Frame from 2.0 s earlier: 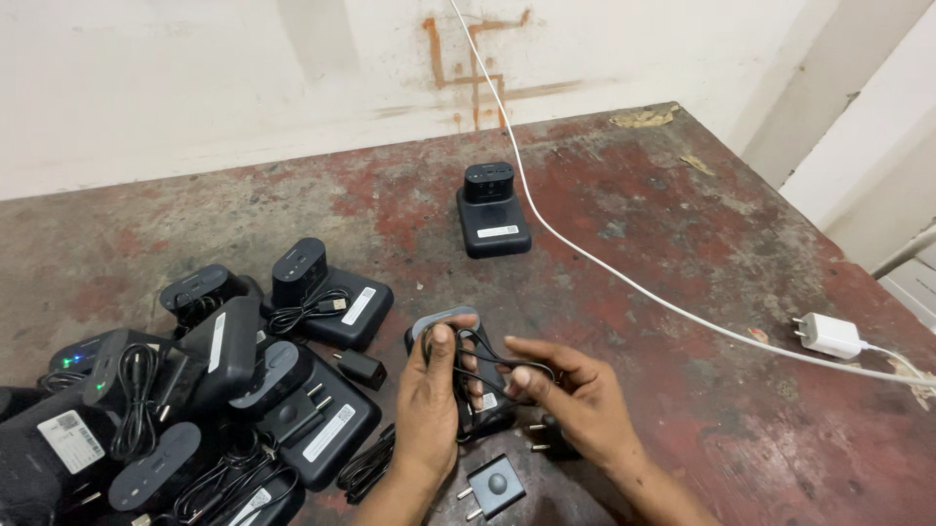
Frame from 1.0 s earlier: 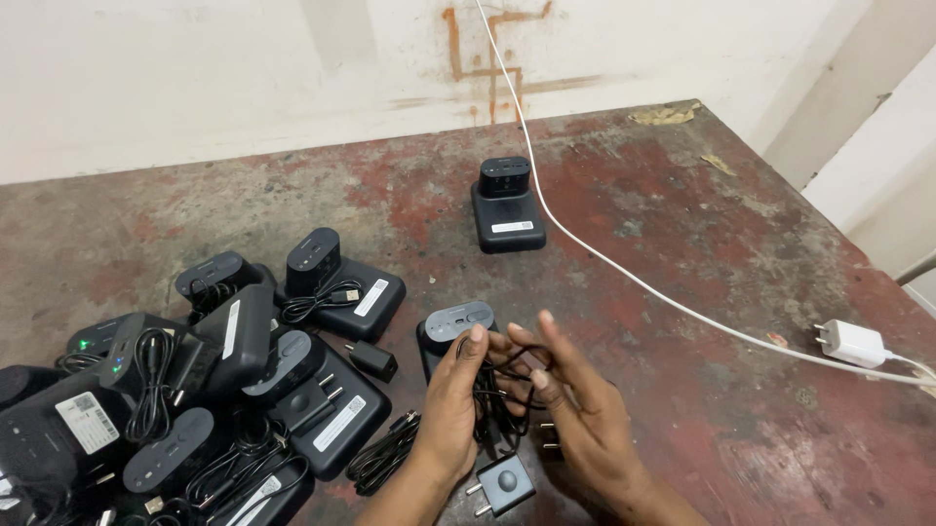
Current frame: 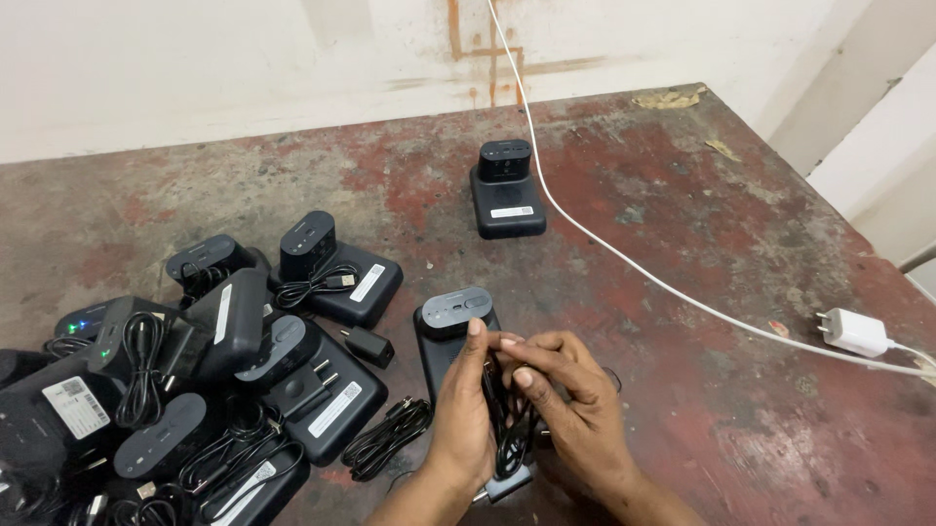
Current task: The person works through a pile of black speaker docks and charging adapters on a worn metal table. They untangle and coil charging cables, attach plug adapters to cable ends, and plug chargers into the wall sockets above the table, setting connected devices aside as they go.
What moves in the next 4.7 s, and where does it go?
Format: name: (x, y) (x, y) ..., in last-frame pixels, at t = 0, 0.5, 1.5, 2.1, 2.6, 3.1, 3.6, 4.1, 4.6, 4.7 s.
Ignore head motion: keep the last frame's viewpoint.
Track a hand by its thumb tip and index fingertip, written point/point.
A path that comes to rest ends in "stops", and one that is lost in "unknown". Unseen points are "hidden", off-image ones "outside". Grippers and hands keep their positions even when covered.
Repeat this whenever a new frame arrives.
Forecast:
black USB cable: (507, 409) (506, 407) (488, 370) (500, 370) (486, 363) (490, 374) (486, 382) (483, 376) (523, 344) (556, 317)
left hand: (471, 328)/(515, 346) (527, 379)/(520, 313) (467, 363)/(473, 330) (522, 352)/(519, 335) (498, 329)/(491, 322) (467, 317)/(492, 321) (483, 331)/(501, 324) (515, 354)/(505, 351) (505, 345)/(508, 318) (501, 342)/(505, 318)
right hand: (519, 376)/(506, 345) (592, 333)/(557, 303) (533, 352)/(515, 317) (518, 376)/(520, 319) (512, 383)/(521, 318) (509, 389)/(510, 328) (516, 383)/(527, 321) (480, 428)/(494, 331) (527, 374)/(524, 351) (555, 342)/(554, 322)

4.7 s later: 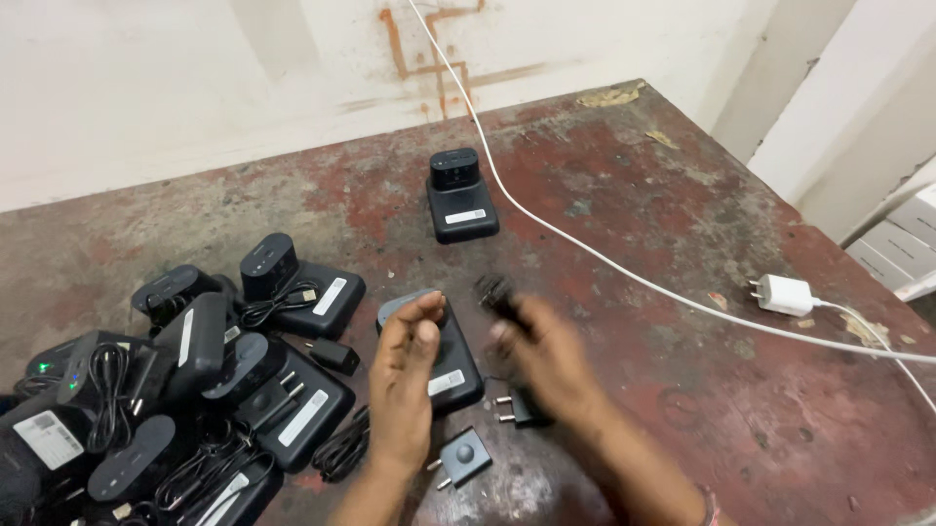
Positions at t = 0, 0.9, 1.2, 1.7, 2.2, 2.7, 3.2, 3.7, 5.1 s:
black USB cable: (500, 304) (559, 275) (503, 314) (493, 330) (494, 324) (495, 325) (488, 362) (494, 327) (501, 347)
thin black twist tie: hidden (492, 290) (506, 325) (504, 310) hidden hidden hidden hidden hidden
left hand: (441, 330)/(447, 309) (488, 324)/(482, 326) (504, 336)/(500, 340) (499, 344)/(483, 328) (495, 337)/(491, 332) (490, 342)/(484, 312) (498, 390)/(511, 343) (491, 349)/(489, 341) (480, 347)/(468, 341)
right hand: (501, 328)/(500, 309) (547, 294)/(547, 271) (510, 333)/(492, 321) (509, 349)/(492, 317) (503, 348)/(497, 284) (504, 347)/(484, 310) (509, 377)/(475, 351) (501, 348)/(482, 307) (518, 341)/(509, 368)

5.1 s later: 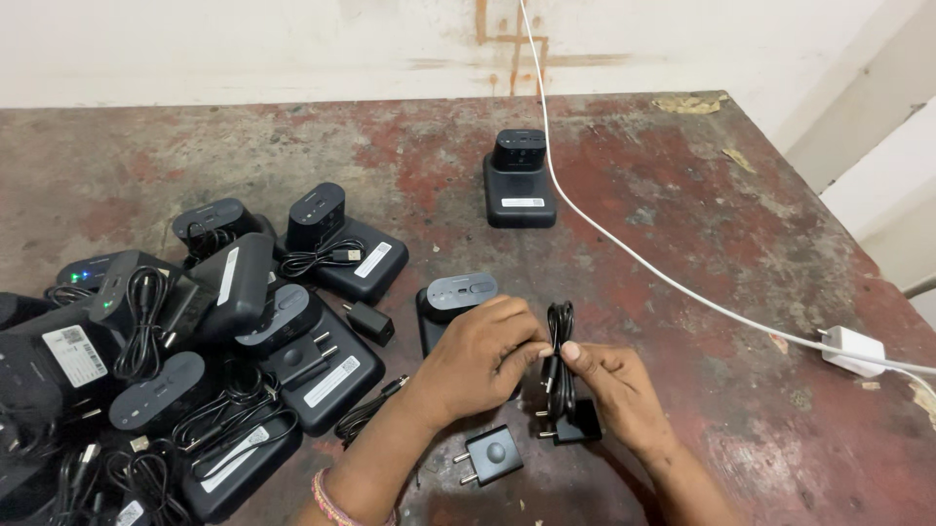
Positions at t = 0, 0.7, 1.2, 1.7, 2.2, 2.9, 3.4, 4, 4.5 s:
black USB cable: (559, 355) (571, 344) (557, 326) (569, 350) (558, 329) (547, 332) (562, 332) (617, 316) (605, 356)
black two-pin adapter: (576, 421) (576, 421) (576, 421) (576, 421) (576, 421) (576, 421) (576, 421) (580, 425) (563, 384)
left hand: (545, 352)/(533, 344) (550, 355)/(536, 347) (538, 335)/(527, 338) (548, 360)/(537, 353) (540, 344)/(528, 337) (532, 335)/(523, 332) (545, 342)/(537, 337) (584, 469)/(573, 394) (569, 416)/(548, 316)
right hand: (573, 351)/(556, 375) (566, 357)/(562, 362) (571, 351)/(571, 321) (554, 378)/(550, 355) (556, 364)/(552, 324) (538, 383)/(546, 310) (557, 356)/(542, 322) (603, 325)/(597, 300) (601, 361)/(589, 332)

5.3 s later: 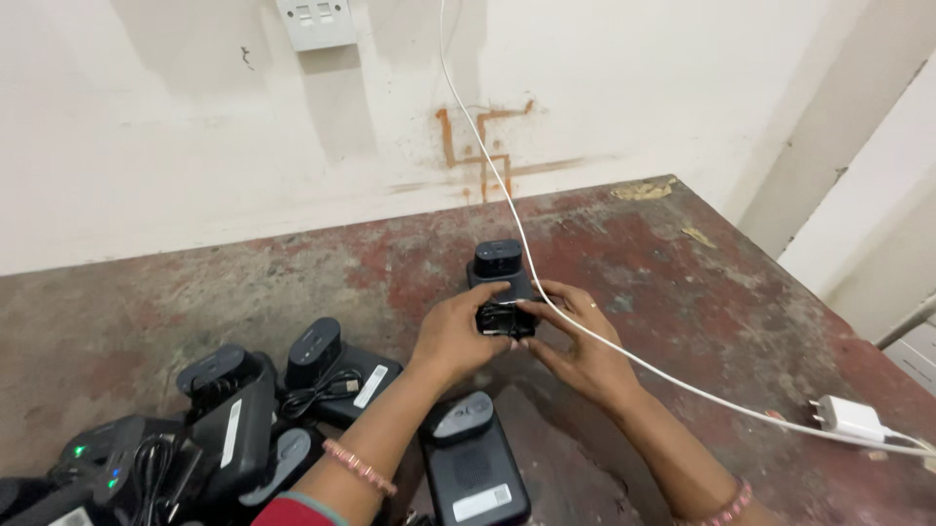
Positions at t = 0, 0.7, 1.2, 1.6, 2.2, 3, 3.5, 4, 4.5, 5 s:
black USB cable: (505, 313) (501, 283) (500, 283) (507, 274) (543, 342) (543, 342) (543, 342) (546, 332) (503, 276) (497, 271)
black two-pin adapter: (502, 324) (498, 286) stops
black speaker dock: (472, 468) (472, 468) (472, 468) (472, 468) (472, 468) (463, 485) (469, 464) stops
left hand: (511, 345)/(504, 284) (509, 297)/(482, 265) (511, 308)/(467, 273) (502, 309)/(464, 282) outside/(424, 505) outside (536, 420)/(535, 396) (513, 347)/(515, 342) (488, 281)/(474, 266) (462, 294)/(449, 273)
right hand: (524, 348)/(521, 304) (522, 282)/(513, 267) (517, 279)/(512, 265) (522, 286)/(516, 267) outside outside/(507, 503) (567, 356)/(563, 321) (552, 344)/(555, 320) (531, 273)/(535, 262) (549, 286)/(560, 267)

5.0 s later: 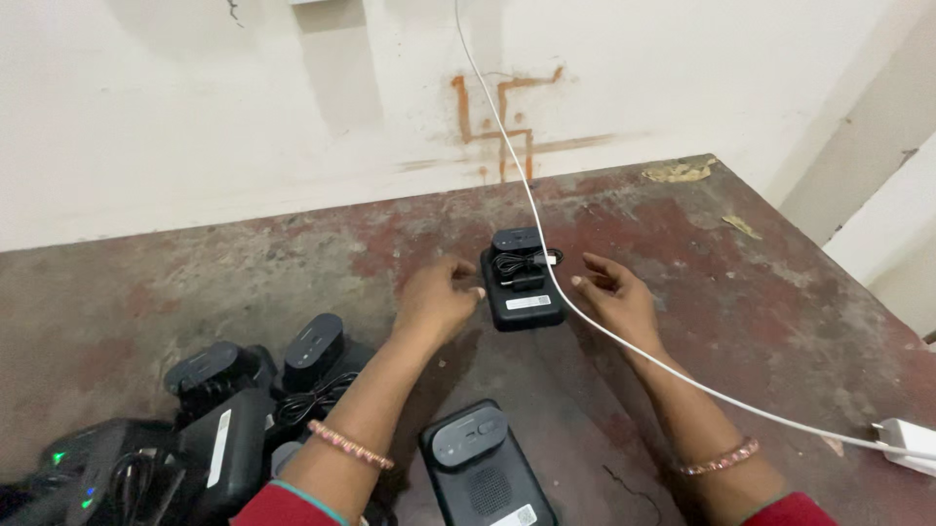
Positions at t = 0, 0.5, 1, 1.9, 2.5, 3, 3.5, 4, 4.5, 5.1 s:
left hand: (482, 290)/(469, 265) outside outside outside outside outside outside outside outside outside
right hand: (578, 283)/(590, 261) outside/(496, 515) outside outside (781, 509)/(767, 478) (788, 513)/(764, 500) outside outside outside outside

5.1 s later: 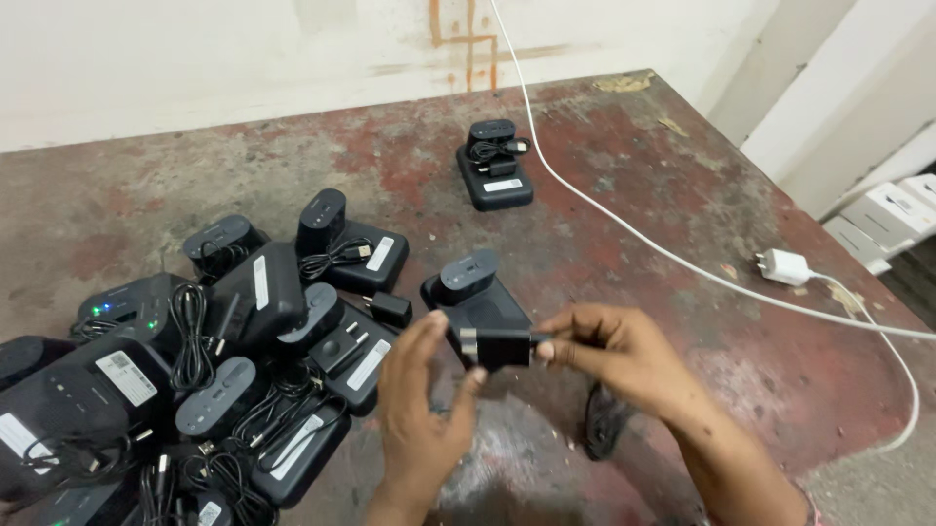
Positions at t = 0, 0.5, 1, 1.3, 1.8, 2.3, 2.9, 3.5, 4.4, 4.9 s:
black two-pin adapter: (503, 348) (499, 325) (483, 294) (520, 253) (533, 247) (515, 294) (558, 255) (463, 257) (353, 241) (362, 165)
black USB cable: (605, 416) (573, 410) (506, 415) (511, 403) (496, 391) (477, 384) (509, 351) (470, 381) (357, 341) (361, 282)
left hand: (479, 375)/(443, 322) (539, 460)/(551, 402) (497, 429)/(509, 359) (485, 404)/(500, 371) (479, 388)/(490, 369) (456, 382)/(472, 360) (441, 384)/(468, 380) (425, 404)/(409, 347) (332, 250)/(354, 273) (331, 182)/(356, 204)
right hand: (549, 353)/(538, 340) (552, 339)/(536, 319) (553, 322)/(535, 294) (578, 290)/(562, 263) (589, 284)/(580, 251) (538, 352)/(524, 329) (593, 305)/(579, 300) (498, 331)/(486, 321) (398, 305)/(401, 255) (416, 204)/(408, 193)

